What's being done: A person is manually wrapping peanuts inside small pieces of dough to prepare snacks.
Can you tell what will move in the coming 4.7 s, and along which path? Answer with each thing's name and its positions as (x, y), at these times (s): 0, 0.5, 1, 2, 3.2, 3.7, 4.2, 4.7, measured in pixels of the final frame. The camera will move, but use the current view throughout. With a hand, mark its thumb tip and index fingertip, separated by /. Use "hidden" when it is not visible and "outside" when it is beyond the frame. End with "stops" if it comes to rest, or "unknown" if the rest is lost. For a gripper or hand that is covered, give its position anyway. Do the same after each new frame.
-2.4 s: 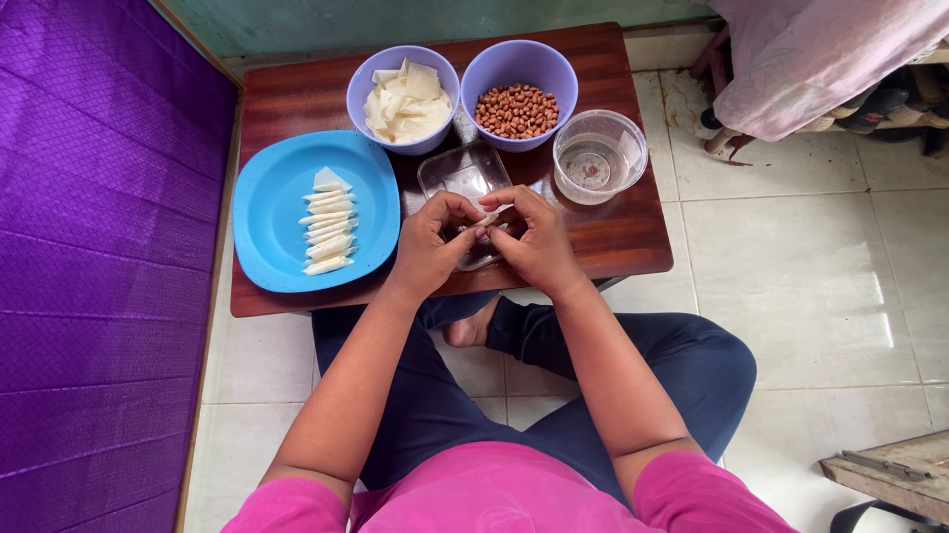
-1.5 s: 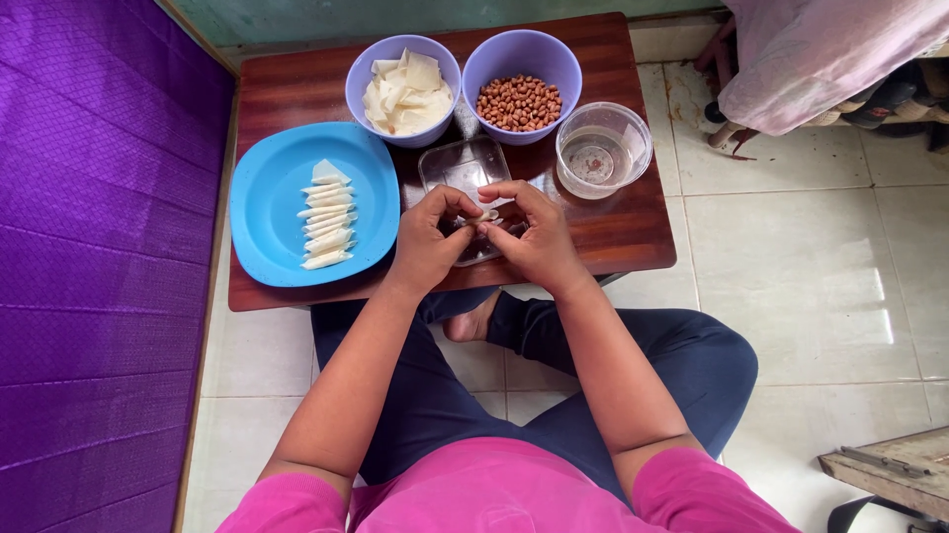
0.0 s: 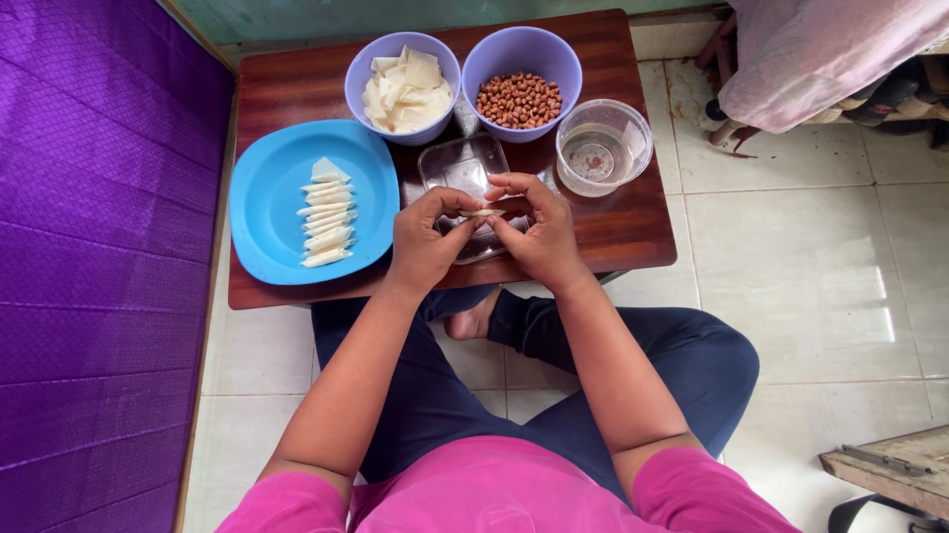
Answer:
left hand: (484, 224)/(475, 208) (480, 221)/(471, 207) (479, 222)/(470, 209) (478, 220)/(468, 208) (480, 223)/(469, 206) (477, 219)/(467, 206) (474, 217)/(466, 205) (464, 210)/(462, 202)
right hand: (487, 220)/(491, 179) (491, 215)/(493, 179) (492, 212)/(494, 182) (491, 215)/(489, 186) (480, 221)/(478, 194) stops

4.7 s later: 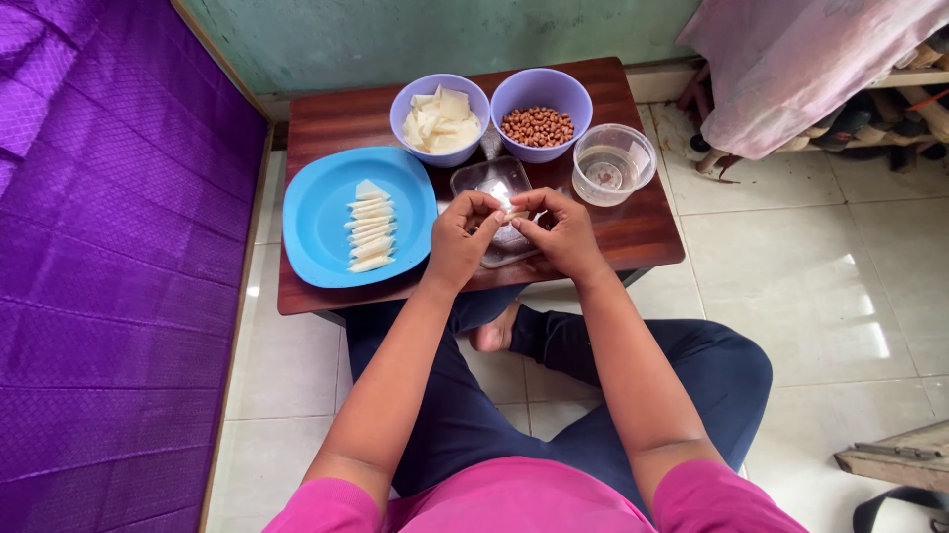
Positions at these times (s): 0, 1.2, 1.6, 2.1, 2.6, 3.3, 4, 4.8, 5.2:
rolled dough snack: (510, 215) (511, 214) (509, 214) (502, 216) (499, 222) (503, 227) (520, 212) (354, 170) (358, 173)
left hand: (499, 215)/(498, 208) (496, 219)/(501, 209) (505, 227)/(500, 210) (507, 226)/(496, 207) (512, 233)/(500, 191) (514, 234)/(499, 205) (493, 232)/(512, 220) (331, 182)/(335, 162) (339, 182)/(342, 168)
right hand: (510, 223)/(513, 205) (512, 219)/(522, 199) (513, 223)/(516, 200) (503, 231)/(510, 206) (506, 230)/(510, 199) (512, 228)/(513, 190) (517, 214)/(531, 192) (354, 147)/(344, 147) (355, 152)/(349, 154)

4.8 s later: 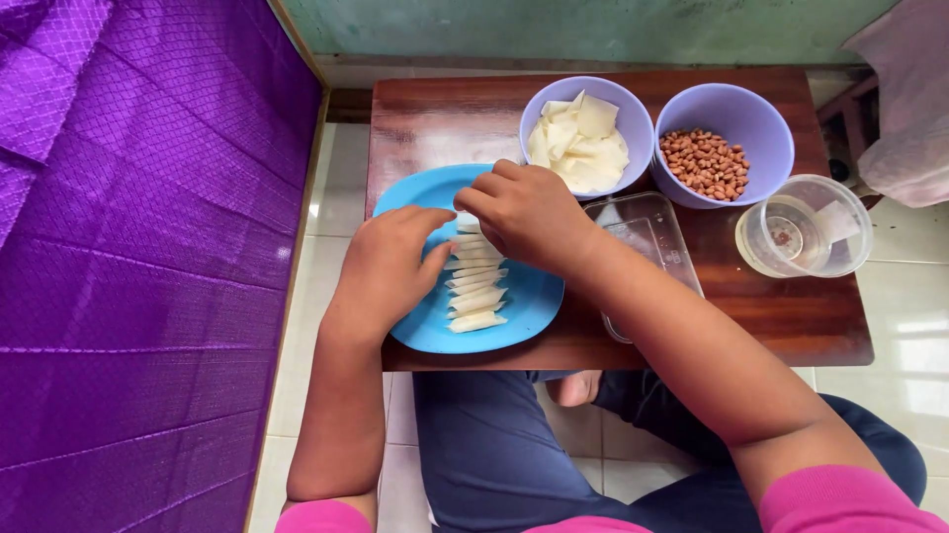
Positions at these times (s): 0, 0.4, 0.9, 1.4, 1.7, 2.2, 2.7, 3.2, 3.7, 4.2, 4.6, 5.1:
left hand: (444, 244)/(451, 218) (450, 239)/(451, 217) (455, 235)/(458, 213) (463, 238)/(460, 226) (461, 232)/(466, 214) (476, 241)/(473, 209) (677, 375)/(693, 316) (680, 361)/(692, 271) (676, 370)/(667, 263) (673, 373)/(654, 275) (672, 368)/(659, 271) (701, 363)/(707, 321)
right hand: (479, 199)/(469, 201) (473, 199)/(466, 202) (495, 203)/(465, 201) (513, 225)/(464, 203) (522, 227)/(472, 206) (617, 289)/(599, 275) (675, 333)/(690, 287) (665, 340)/(700, 264) (660, 343)/(680, 283) (659, 346)/(698, 268) (662, 341)/(685, 273) (704, 320)/(712, 286)

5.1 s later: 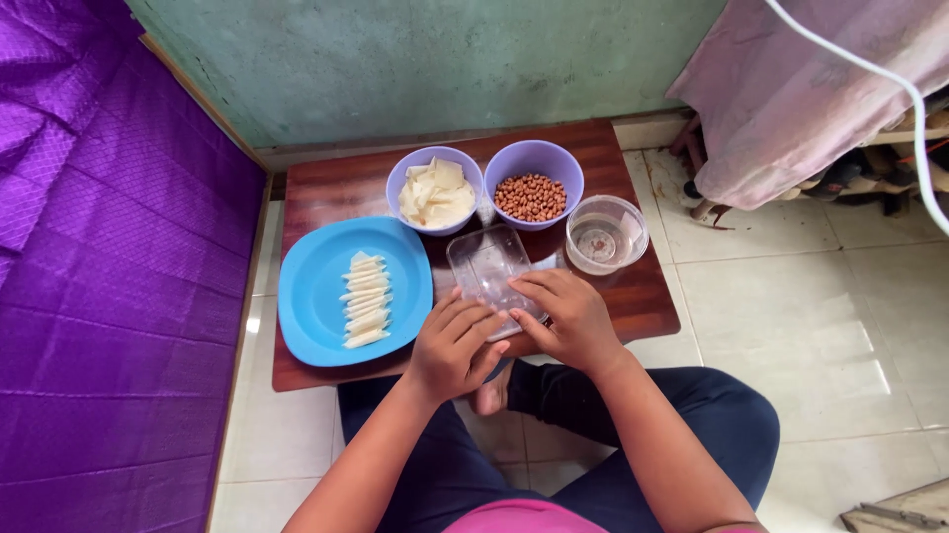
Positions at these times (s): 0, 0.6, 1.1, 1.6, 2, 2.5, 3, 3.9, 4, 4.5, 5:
thin square dough wrapper: hidden hidden hidden hidden hidden hidden hidden hidden hidden (444, 210) (462, 250)
left hand: (509, 342)/(509, 311) (514, 310)/(511, 275) (506, 309)/(506, 274) (509, 309)/(505, 283) (511, 321)/(513, 299) (512, 321)/(515, 300) (518, 330)/(527, 315) (437, 233)/(435, 222) (440, 233)/(435, 220) (446, 226)/(440, 222) (454, 252)/(452, 232)
right hand: (512, 311)/(512, 285) (518, 293)/(513, 248) (518, 289)/(518, 238) (509, 299)/(513, 251) (507, 306)/(506, 266) (511, 311)/(506, 272) (511, 302)/(506, 282) (461, 243)/(454, 216) (460, 237)/(455, 217) (454, 228)/(445, 217) (472, 246)/(477, 230)

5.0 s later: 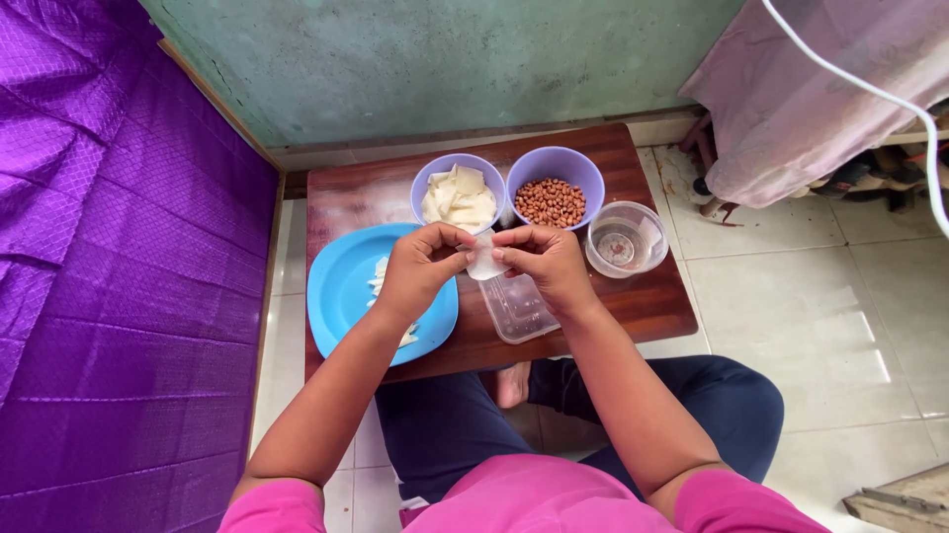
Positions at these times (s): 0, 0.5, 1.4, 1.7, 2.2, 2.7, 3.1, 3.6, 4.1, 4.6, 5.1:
thin square dough wrapper: (483, 258) (519, 301) (523, 307) (520, 301) (520, 305) (524, 311) (521, 305) stops
left hand: (476, 260)/(474, 240) (513, 302)/(521, 283) (527, 314)/(528, 285) (521, 309)/(519, 278) (520, 310)/(522, 286) (521, 305)/(523, 302) (523, 303)/(520, 300) (525, 301)/(526, 300) (521, 297)/(523, 296) (525, 299)/(523, 299) (514, 306)/(524, 301)
right hand: (493, 254)/(498, 238) (530, 293)/(524, 283) (531, 304)/(523, 298) (528, 303)/(522, 296) (533, 305)/(524, 302) (533, 306)/(528, 304) (538, 303)/(530, 300) (538, 302)/(532, 297) stops

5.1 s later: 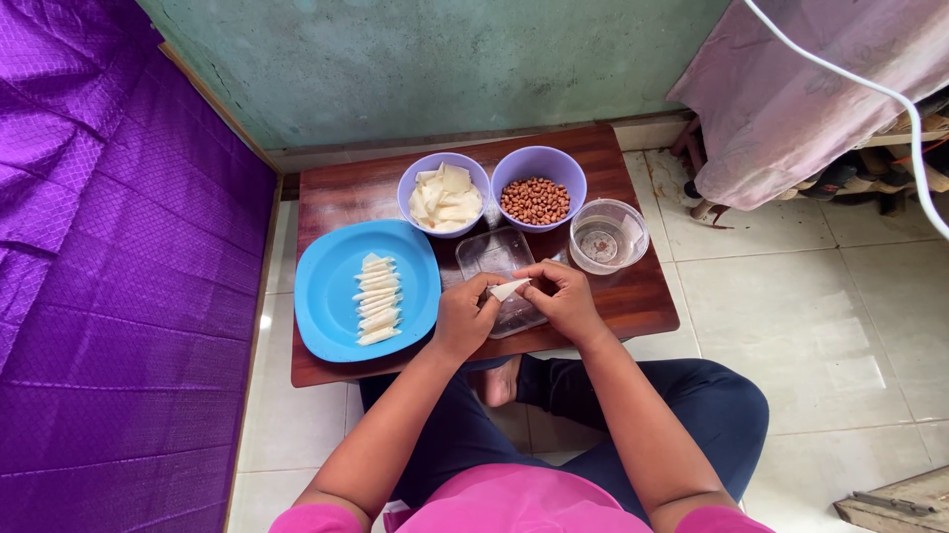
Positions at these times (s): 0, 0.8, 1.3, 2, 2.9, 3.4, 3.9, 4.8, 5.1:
right hand: (516, 290)/(515, 280) (522, 283)/(517, 275) (524, 282)/(514, 281) (516, 292)/(519, 258) (512, 294)/(511, 279) (512, 295)/(510, 280) (512, 295)/(510, 279) (512, 299)/(509, 284) (513, 298)/(511, 289)

